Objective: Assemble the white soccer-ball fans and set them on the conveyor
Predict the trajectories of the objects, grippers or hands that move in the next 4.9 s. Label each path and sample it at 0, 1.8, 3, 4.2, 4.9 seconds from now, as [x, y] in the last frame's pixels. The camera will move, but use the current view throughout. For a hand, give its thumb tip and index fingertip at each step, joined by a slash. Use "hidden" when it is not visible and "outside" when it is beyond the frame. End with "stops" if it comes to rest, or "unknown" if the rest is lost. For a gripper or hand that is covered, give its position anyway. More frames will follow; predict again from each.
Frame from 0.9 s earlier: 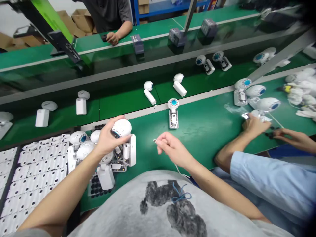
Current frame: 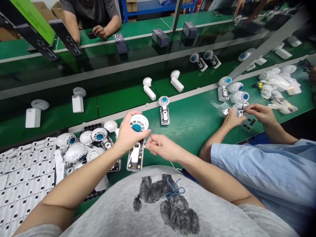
white soccer-ball fan: [137, 142] [153, 82] stops
white soccer-ball fan: [78, 100] [99, 92] [138, 125] [134, 84] [134, 84]
white soccer-ball fan: [114, 130] [114, 130] [114, 130] [121, 127] [136, 131]
white charging cable: [170, 162] [164, 133] [164, 151] [161, 148] [168, 158]
left hand: [148, 130]/[141, 114] [102, 83]/[104, 84] [151, 120]/[148, 123] [121, 129]/[121, 115] [140, 115]/[136, 112]
right hand: [145, 146]/[149, 148] [156, 117]/[155, 122] [145, 133]/[148, 136] [145, 130]/[146, 133] [147, 136]/[148, 139]

